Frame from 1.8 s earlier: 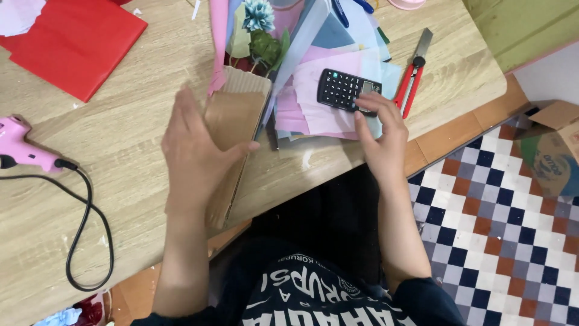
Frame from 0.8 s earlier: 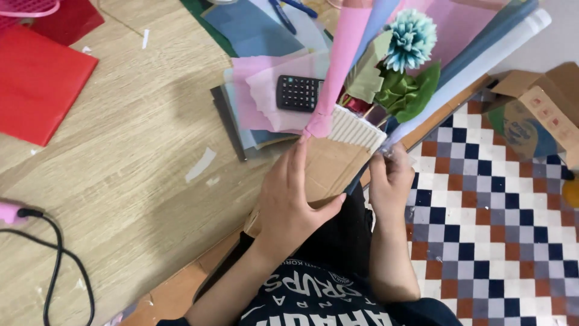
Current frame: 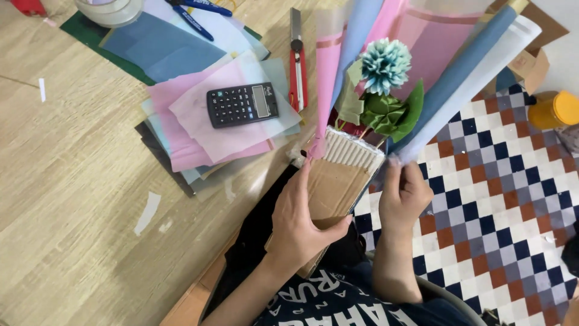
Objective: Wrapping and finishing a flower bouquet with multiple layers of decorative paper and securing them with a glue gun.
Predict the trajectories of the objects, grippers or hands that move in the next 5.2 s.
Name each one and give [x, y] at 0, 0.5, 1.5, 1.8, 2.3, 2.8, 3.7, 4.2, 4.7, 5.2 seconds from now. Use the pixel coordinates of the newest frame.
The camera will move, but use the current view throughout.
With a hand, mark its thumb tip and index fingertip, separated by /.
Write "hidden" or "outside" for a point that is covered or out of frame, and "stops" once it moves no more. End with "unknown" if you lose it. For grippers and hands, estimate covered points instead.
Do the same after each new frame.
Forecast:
flower bouquet with cardboard base: [346, 159] [338, 170] [336, 195] [334, 196] [328, 198] [312, 213] [209, 243] [117, 268] outside [31, 194]
white translucent wrapping sheet: [469, 87] [441, 106] [402, 123] [402, 128] [423, 114] [461, 102] [450, 88] [368, 75] [327, 154] [265, 204]
torn pink wrapping sheet: hidden hidden hidden hidden hidden [375, 138] [324, 145] [250, 158] [149, 130] [153, 147]
layered pink and blue wrapping sheets: [421, 54] [342, 90] [344, 98] [350, 100] [358, 95] [303, 97] [203, 95] [43, 123] outside [121, 273]
left hand: [350, 219]/[307, 162] [356, 222]/[324, 156] [338, 212]/[320, 166] [335, 210]/[318, 163] [329, 212]/[315, 165] [304, 215]/[287, 177] [180, 213]/[158, 169] [45, 250]/[27, 205] outside outside/[11, 199]
right hand: [394, 160]/[387, 172] [407, 167]/[390, 172] [393, 166]/[382, 170] [400, 165]/[393, 163] [401, 168]/[399, 165] [430, 162]/[434, 155] [428, 142]/[417, 146] [366, 129]/[344, 119] [271, 156]/[264, 124] [271, 173]/[242, 181]

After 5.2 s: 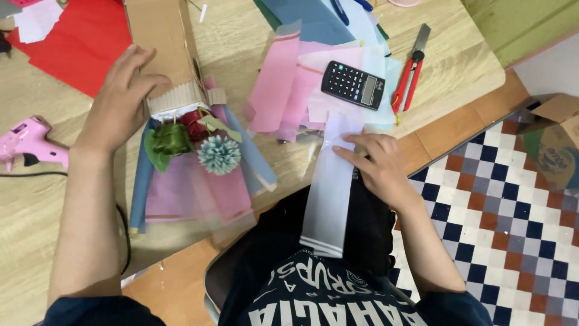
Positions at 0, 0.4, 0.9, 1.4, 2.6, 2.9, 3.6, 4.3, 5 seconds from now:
flower bouquet with cardboard base: [174, 86] [172, 82] [171, 85] [170, 87] [158, 82] [154, 90] [106, 105] [92, 103] [126, 66]
white translucent wrapping sheet: [331, 181] [306, 192] [302, 199] stops
torn pink wrapping sheet: [280, 86] [280, 86] [277, 76] [271, 79] [273, 79] [272, 77] [274, 70] [278, 64] [295, 67]
layered pink and blue wrapping sheets: [201, 181] [202, 187] [210, 183] [210, 183] [210, 183] [210, 183] [211, 136] [234, 121] [237, 116]
left hand: [140, 93]/[163, 82] [220, 106]/[210, 87] [220, 103]/[219, 97] [214, 94]/[217, 98] [198, 90]/[196, 87] [162, 88]/[132, 41] [86, 107]/[61, 77] [44, 114]/[31, 92] [129, 75]/[114, 32]
right hand: [359, 153]/[337, 146] [329, 142]/[313, 130] [236, 108]/[236, 104] [235, 110]/[238, 108] [243, 103]/[247, 105] [244, 101]/[248, 105] [254, 84]/[254, 89] [279, 72]/[275, 73] [285, 71]/[284, 73]

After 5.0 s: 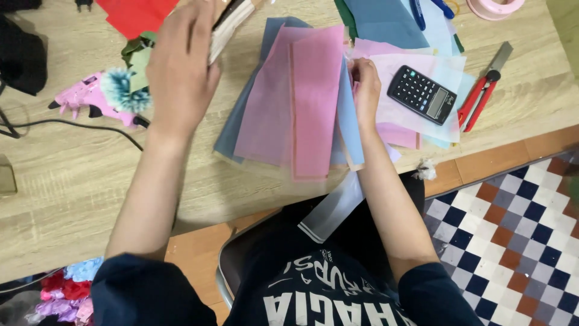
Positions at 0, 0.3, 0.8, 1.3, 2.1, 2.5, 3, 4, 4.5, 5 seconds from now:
flower bouquet with cardboard base: [204, 36] [211, 25] [200, 38] stops
white translucent wrapping sheet: [337, 204] [337, 204] [337, 204] [337, 204] [349, 181] [348, 187] [345, 194] [353, 195] [343, 199] [343, 190]
torn pink wrapping sheet: [360, 63] [341, 57] [348, 73] [348, 68] [344, 84] [342, 82] [327, 79] [327, 80] [328, 87] [314, 81]
layered pink and blue wrapping sheets: [294, 104] [283, 106] [268, 112] [262, 109] [257, 111] stops
left hand: [203, 45]/outside [240, 62]/[233, 36] [302, 121]/[309, 86] [297, 123]/[307, 92] [330, 150]/[339, 124] [333, 137]/[332, 123] [338, 149]/[332, 119] [326, 135]/[329, 130] [326, 140]/[318, 141] [312, 133]/[307, 143]
right hand: [352, 66]/[348, 68] [332, 68]/[329, 67] [311, 84]/[310, 75] [317, 82]/[319, 71] [370, 173]/[387, 170] [381, 173]/[389, 172] [379, 174]/[396, 160] [363, 184]/[358, 180] [346, 198]/[343, 187] [358, 177]/[361, 172]

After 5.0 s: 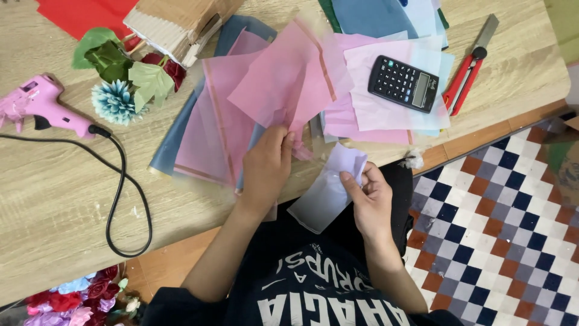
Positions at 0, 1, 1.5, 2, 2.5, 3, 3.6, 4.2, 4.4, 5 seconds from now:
white translucent wrapping sheet: [329, 188] [424, 215] [429, 201] [455, 191] [427, 197] [409, 200] [345, 148] [374, 167] [371, 156] [381, 164]
torn pink wrapping sheet: [289, 77] [372, 21] stops
strip of clear tape: hidden hidden hidden [440, 201] [448, 202] [449, 210] [455, 187] [421, 170] [413, 167] [408, 159]
left hand: [292, 133]/[288, 143] [388, 181]/[381, 150] [428, 201]/[436, 179] [434, 194]/[434, 194] [432, 190]/[425, 195] [421, 182]/[416, 191] [339, 124]/[340, 131] [372, 142]/[368, 150] [368, 123]/[362, 134] [379, 139]/[377, 146]
right hand: [344, 175]/[347, 169] [457, 199]/[454, 193] [494, 222]/[508, 224] [438, 206]/[441, 209] [459, 207]/[459, 216] [465, 222]/[463, 222] [487, 209]/[491, 216] [413, 170]/[426, 168] [401, 167]/[431, 155] [401, 160]/[420, 158]

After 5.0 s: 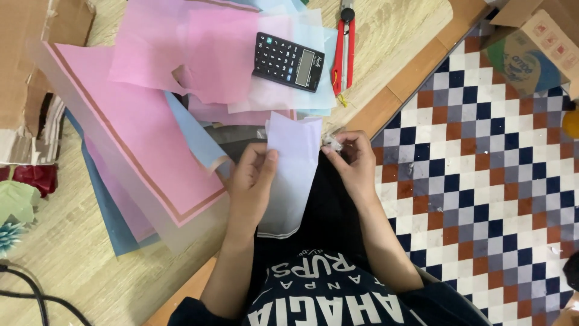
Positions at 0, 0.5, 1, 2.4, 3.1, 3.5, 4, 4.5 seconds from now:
white translucent wrapping sheet: [289, 174] [307, 183] [343, 189] [308, 193] [334, 207] [328, 211] [346, 187] [416, 112]
layered pink and blue wrapping sheets: [145, 143] [145, 143] [145, 143] [145, 143] [145, 143] [145, 143] [145, 143] [104, 130]
left hand: [272, 153]/[278, 157] [297, 166]/[299, 169] [330, 187]/[334, 180] [295, 187]/[293, 172] [321, 183]/[319, 174] [315, 179]/[314, 162] [294, 171]/[296, 167] [202, 121]/[176, 107]
right hand: [324, 149]/[339, 140] [315, 185]/[342, 131] [379, 173]/[388, 157] [330, 147]/[338, 137] [357, 182]/[348, 152] [324, 200]/[327, 174] [399, 163]/[399, 157] [419, 141]/[414, 135]

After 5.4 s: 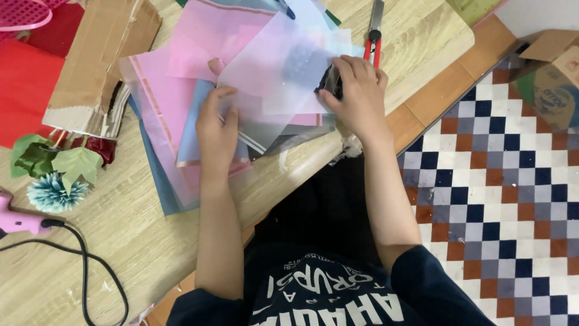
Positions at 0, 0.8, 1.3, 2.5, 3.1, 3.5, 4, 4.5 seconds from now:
torn pink wrapping sheet: [217, 41] [217, 41] [217, 41] [183, 56] [184, 49] [178, 1] [208, 32] [208, 32]
layered pink and blue wrapping sheets: [181, 127] [181, 127] [172, 131] [186, 146] [182, 145] [184, 147] [176, 147] [174, 147]
black calculator: [318, 74] [331, 67] [309, 83] [271, 86] stops
left hand: [231, 111]/[234, 93] [274, 119]/[230, 71] [230, 143]/[208, 115] [232, 185]/[203, 129] [232, 186]/[207, 131] [233, 188]/[208, 132] [226, 186]/[201, 129] [227, 189]/[200, 131]
right hand: [321, 91]/[333, 61] [323, 93]/[370, 53] [294, 112]/[316, 77] [205, 69]/[192, 67] [209, 50]/[198, 53] outside [176, 92]/[151, 86] [183, 91]/[186, 89]

